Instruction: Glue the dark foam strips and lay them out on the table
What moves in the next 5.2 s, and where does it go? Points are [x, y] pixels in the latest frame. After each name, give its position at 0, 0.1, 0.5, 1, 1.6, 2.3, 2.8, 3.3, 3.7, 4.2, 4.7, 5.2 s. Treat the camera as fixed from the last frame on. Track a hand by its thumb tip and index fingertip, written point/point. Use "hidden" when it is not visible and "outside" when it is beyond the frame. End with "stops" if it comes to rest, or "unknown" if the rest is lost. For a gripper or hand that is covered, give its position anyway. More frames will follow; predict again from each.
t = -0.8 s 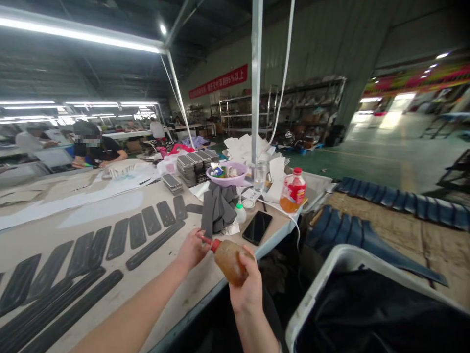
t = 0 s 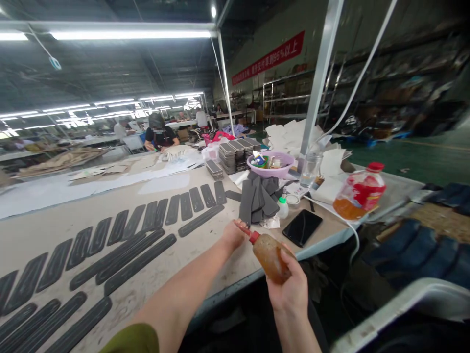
amber glue bottle with red nozzle: [271, 257] [272, 257] [264, 261] [207, 286] [206, 284] [230, 272] [199, 291] [227, 283] [236, 273] [244, 267] [248, 260] [257, 266]
dark foam strip: [245, 202] [245, 202] [215, 251] [202, 272] [198, 271] stops
right hand: [284, 251]/[285, 246] [284, 251]/[286, 246] [273, 254]/[278, 246] [204, 283]/[218, 266] [202, 281]/[214, 268] [227, 267]/[241, 255] [195, 286]/[208, 271] [224, 273]/[235, 261] [231, 268]/[244, 256] [239, 261]/[251, 251] [245, 253]/[258, 246] [252, 257]/[265, 248]

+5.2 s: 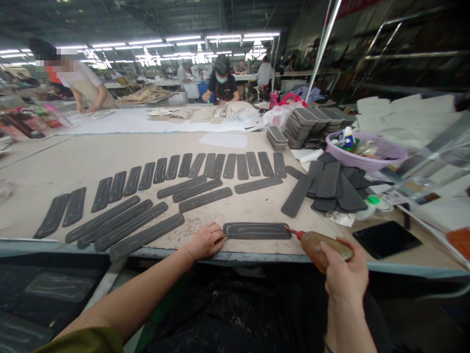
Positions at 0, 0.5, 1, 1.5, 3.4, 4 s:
amber glue bottle with red nozzle: [322, 251] [323, 254] [307, 252] [281, 248] [318, 248] [325, 249]
dark foam strip: [257, 230] [257, 230] [257, 230] [257, 230] [233, 207] [211, 218]
left hand: [225, 238]/[224, 241] [225, 238]/[224, 241] [225, 238]/[224, 241] [225, 238]/[223, 240] [211, 186]/[210, 187] [183, 236]/[186, 236]
right hand: [323, 241]/[338, 239] [323, 243]/[335, 240] [308, 242]/[319, 237] [283, 242]/[292, 233] [332, 246]/[340, 240] [338, 247]/[346, 241]

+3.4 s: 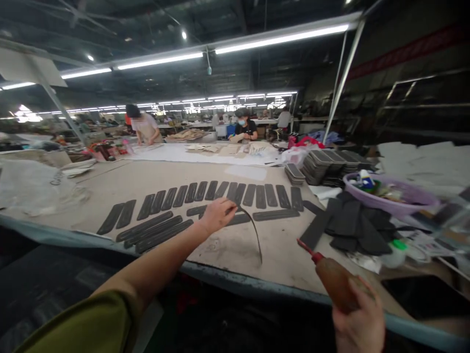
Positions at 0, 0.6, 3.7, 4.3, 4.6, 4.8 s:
amber glue bottle with red nozzle: [337, 283] [344, 285] [362, 293] [366, 294] [355, 288] [359, 289]
dark foam strip: [254, 227] [233, 237] stops
dark foam strip: [317, 227] [317, 227] [319, 225] [309, 231] [298, 236] [292, 224]
dark foam strip: hidden hidden hidden [295, 254] [291, 285] [291, 285]
left hand: [237, 208]/[236, 209] [208, 248]/[210, 250] [309, 244]/[308, 247] [284, 234]/[284, 236] [266, 242]/[266, 244] [268, 240]/[266, 241]
right hand: [350, 281]/[360, 278] [357, 283]/[367, 280] [382, 293]/[386, 290] [385, 294]/[387, 292] [374, 290]/[374, 286] [380, 294]/[376, 287]

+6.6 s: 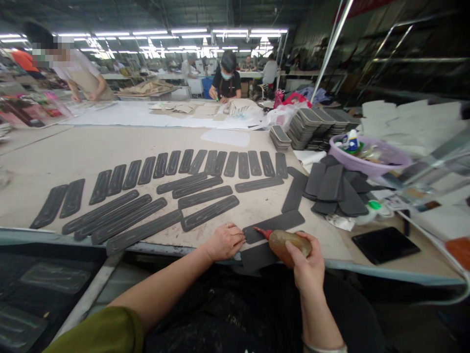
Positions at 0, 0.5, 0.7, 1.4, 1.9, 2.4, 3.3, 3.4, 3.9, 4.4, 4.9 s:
amber glue bottle with red nozzle: [288, 247] [316, 237] [310, 239] [285, 253] [317, 249] [310, 249] [308, 244] [317, 244] [317, 244] [318, 241] [322, 242]
left hand: [245, 242]/[247, 241] [245, 241]/[245, 242] [245, 241]/[246, 242] [245, 241]/[245, 242] [245, 242]/[245, 242] [246, 241]/[245, 242] [249, 244]/[246, 240] [249, 242]/[246, 239] [238, 240]/[238, 241] stops
right hand: [289, 241]/[299, 235] [314, 231]/[332, 231] [311, 234]/[326, 233] [288, 244]/[294, 237] [317, 242]/[332, 239] [313, 243]/[326, 237] [308, 237]/[323, 235] [317, 236]/[334, 236] [319, 237]/[334, 236] [319, 234]/[334, 234] [323, 235]/[340, 238]

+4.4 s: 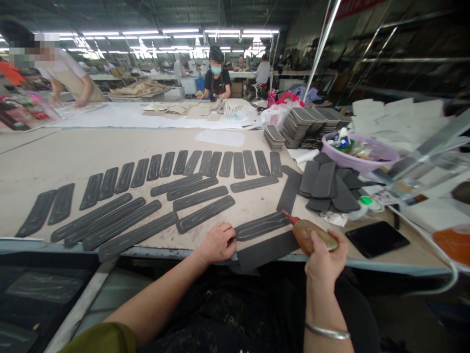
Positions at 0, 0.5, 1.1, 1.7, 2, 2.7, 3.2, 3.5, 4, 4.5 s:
right hand: [313, 231]/[328, 230] [318, 232]/[334, 233] [313, 228]/[327, 230] [316, 231]/[333, 233] [316, 231]/[334, 233] [315, 233]/[332, 235] [313, 234]/[327, 235] [309, 233]/[323, 234] [309, 233]/[322, 234] [320, 235]/[337, 238]

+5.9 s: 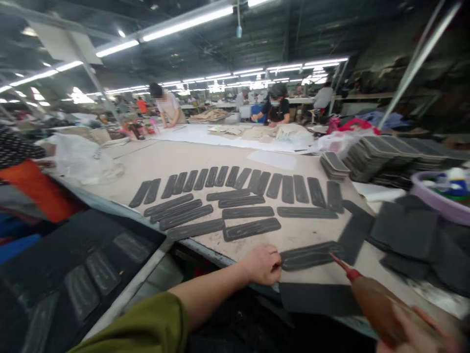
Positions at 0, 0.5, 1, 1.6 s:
dark foam strip: [311, 255] [298, 258] [287, 246] [320, 233]
left hand: [279, 271]/[278, 268] [282, 267]/[279, 263] [257, 256]/[256, 256] [289, 240]/[287, 241]

